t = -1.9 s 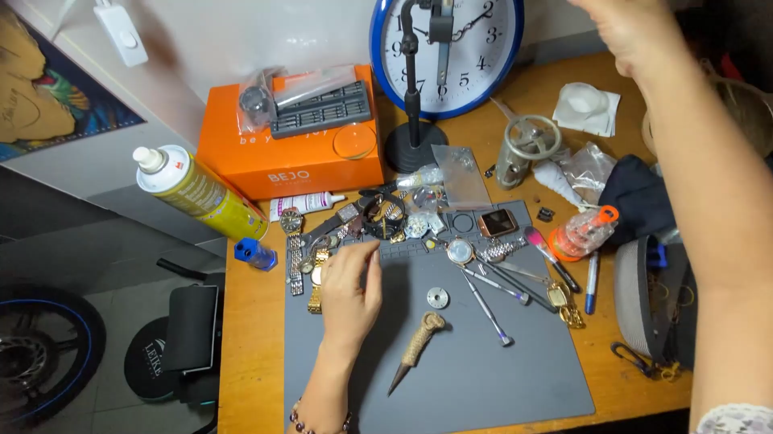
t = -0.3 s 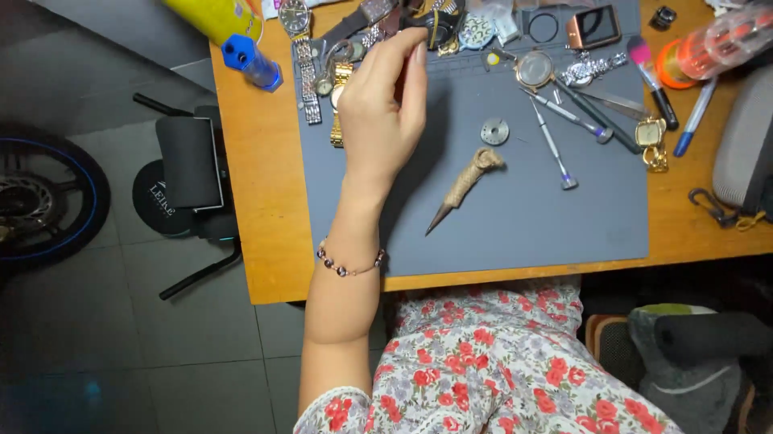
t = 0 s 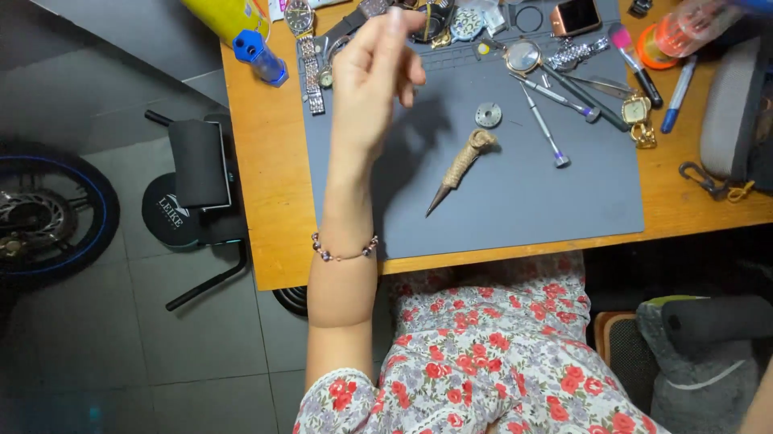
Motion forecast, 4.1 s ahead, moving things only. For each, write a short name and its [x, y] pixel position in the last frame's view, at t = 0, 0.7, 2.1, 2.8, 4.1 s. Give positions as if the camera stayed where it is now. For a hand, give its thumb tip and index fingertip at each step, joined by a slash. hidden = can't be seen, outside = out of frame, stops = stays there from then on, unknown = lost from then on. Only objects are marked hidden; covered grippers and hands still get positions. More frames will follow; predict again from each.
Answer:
round blue wall clock with black back: hidden [441, 40] [387, 11] [383, 14] [385, 8]
left hand: [396, 19]/[426, 27] [274, 40]/[288, 18] [240, 40]/[253, 25] [232, 42]/[246, 18] [235, 40]/[244, 15]

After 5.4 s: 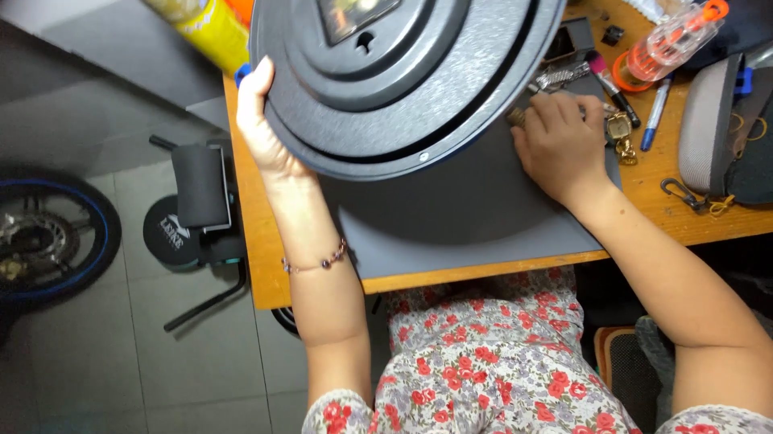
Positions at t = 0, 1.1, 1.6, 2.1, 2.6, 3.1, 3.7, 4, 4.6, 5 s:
round blue wall clock with black back: [399, 54] [438, 179] [440, 173] [443, 174] stops
twine-wrapped pointed tool: [519, 117] [515, 102] [541, 118] stops
dark pen-shaped precision screwdriver: hidden hidden hidden hidden hidden hidden [654, 112] [505, 138] [441, 161] [465, 193]
small silver screwdriver with purple cap: hidden [554, 86] [566, 99] stops
left hand: [266, 70]/[274, 40] [363, 194]/[344, 152] [365, 176]/[353, 157] [376, 182]/[372, 164] [405, 83]/[408, 69] [391, 83]/[396, 76] [400, 92]/[405, 80] [445, 126]/[455, 101] [442, 116]/[460, 108] [486, 148]/[501, 164]
right hand: [516, 127]/[529, 121] [532, 125]/[532, 109] [707, 381]/[653, 343] [724, 180]/[715, 180] [630, 140]/[630, 131] [612, 141]/[624, 131] [706, 148]/[700, 140] [555, 167]/[544, 172] [492, 176]/[479, 180] [496, 137]/[492, 138]

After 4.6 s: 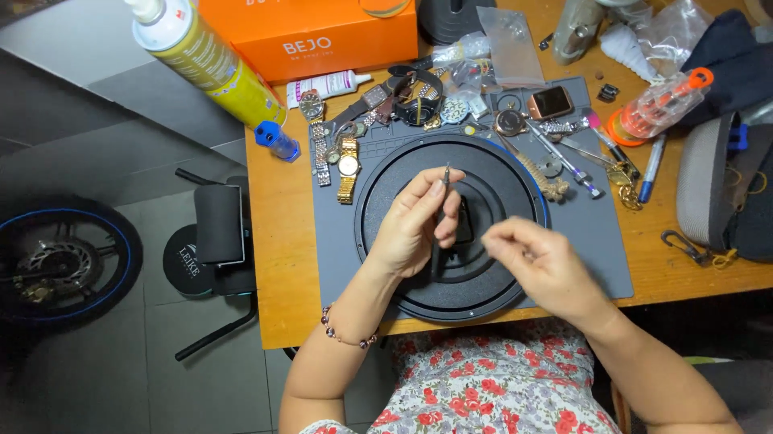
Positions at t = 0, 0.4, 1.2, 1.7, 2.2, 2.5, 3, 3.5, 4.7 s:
dark pen-shaped precision screwdriver: [438, 229] [461, 264] [447, 252] [445, 245] [442, 251] [441, 248] [410, 209] [383, 175] [375, 203]
left hand: [441, 183]/[459, 175] [483, 213]/[497, 229] [475, 208]/[492, 225] [473, 205]/[491, 222] [470, 206]/[488, 222] [469, 206]/[487, 223] [373, 153]/[385, 156] [394, 158]/[398, 163] [402, 167]/[410, 152]
right hand: [489, 239]/[477, 242] [492, 203]/[489, 203] [513, 99]/[515, 102] [517, 123]/[517, 123] [494, 101]/[501, 95] [492, 107]/[502, 101] [478, 123]/[479, 121] [481, 119]/[496, 119] [459, 126]/[469, 129]

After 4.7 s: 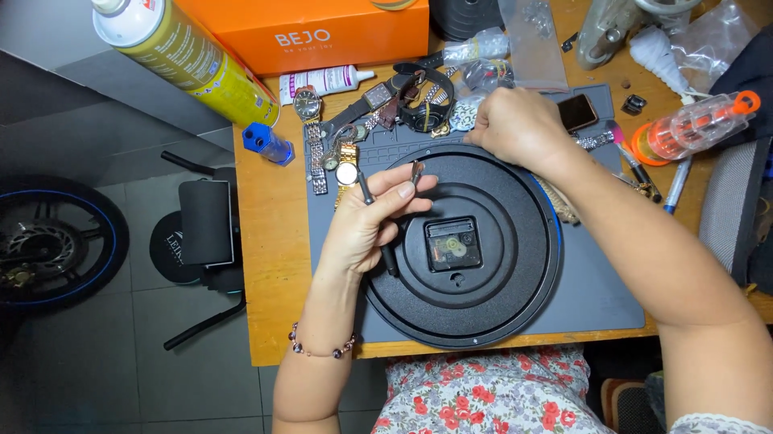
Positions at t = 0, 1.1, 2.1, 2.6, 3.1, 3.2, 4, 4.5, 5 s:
dark pen-shaped precision screwdriver: [378, 225] [387, 229] [379, 226] [333, 217] [339, 217] [342, 218] [399, 234] [399, 234] [412, 214]
rose-gold square smartwatch body: [576, 112] hidden [580, 95] [376, 137] [382, 140] stops
left hand: [411, 188]/[419, 168] [412, 185]/[429, 176] [400, 179]/[421, 170] [341, 166]/[356, 149] [355, 170]/[368, 153] [359, 171]/[372, 154] [426, 192]/[441, 180] [426, 194]/[441, 176] [446, 181]/[466, 154]
right hand: [472, 136]/[482, 140] [513, 113]/[526, 120] [572, 122]/[569, 81] [381, 150]/[380, 123] [522, 106]/[528, 119] [523, 116]/[538, 131] [527, 103]/[541, 113] [563, 106]/[587, 116] [513, 125]/[506, 119]

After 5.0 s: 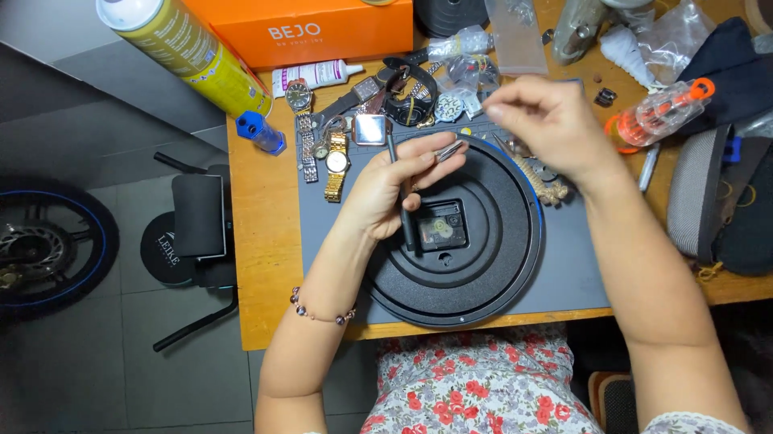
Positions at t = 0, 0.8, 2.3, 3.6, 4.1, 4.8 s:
dark pen-shaped precision screwdriver: [401, 193] [407, 210] [413, 213] [448, 223] [416, 208] [450, 226]
left hand: [432, 161]/[451, 137] [428, 202]/[456, 154] [447, 172]/[452, 156] [465, 189]/[488, 177] [451, 172]/[458, 166] [465, 189]/[487, 186]
right hand: [493, 108]/[488, 104] [466, 170]/[456, 165] [463, 161]/[455, 170] [559, 82]/[557, 70] [463, 181]/[454, 176] [489, 142]/[484, 138]

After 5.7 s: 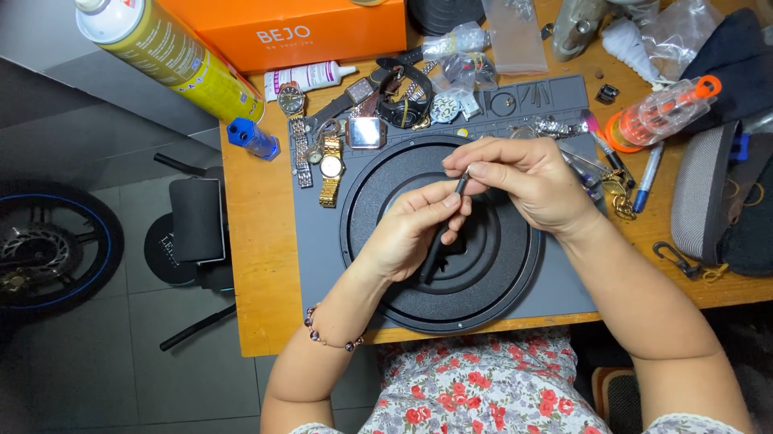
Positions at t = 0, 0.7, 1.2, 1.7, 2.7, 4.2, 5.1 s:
twine-wrapped pointed tool: [536, 183] [536, 183] [536, 183] [536, 183] [536, 183] [666, 226] [655, 213]
dark pen-shaped precision screwdriver: [444, 227] [448, 230] [456, 222] [439, 173] [543, 243] [672, 274] [664, 260]
left hand: [458, 197]/[479, 187] [459, 198]/[482, 190] [435, 184]/[455, 183] [389, 156]/[401, 140] [367, 257]/[339, 227] [375, 262]/[365, 240] [382, 266]/[375, 245]
right hand: [471, 167]/[462, 164] [473, 170]/[465, 170] [484, 147]/[466, 138] [457, 210]/[455, 157] [592, 243]/[571, 237] [645, 260]/[675, 262] [643, 249]/[670, 239]

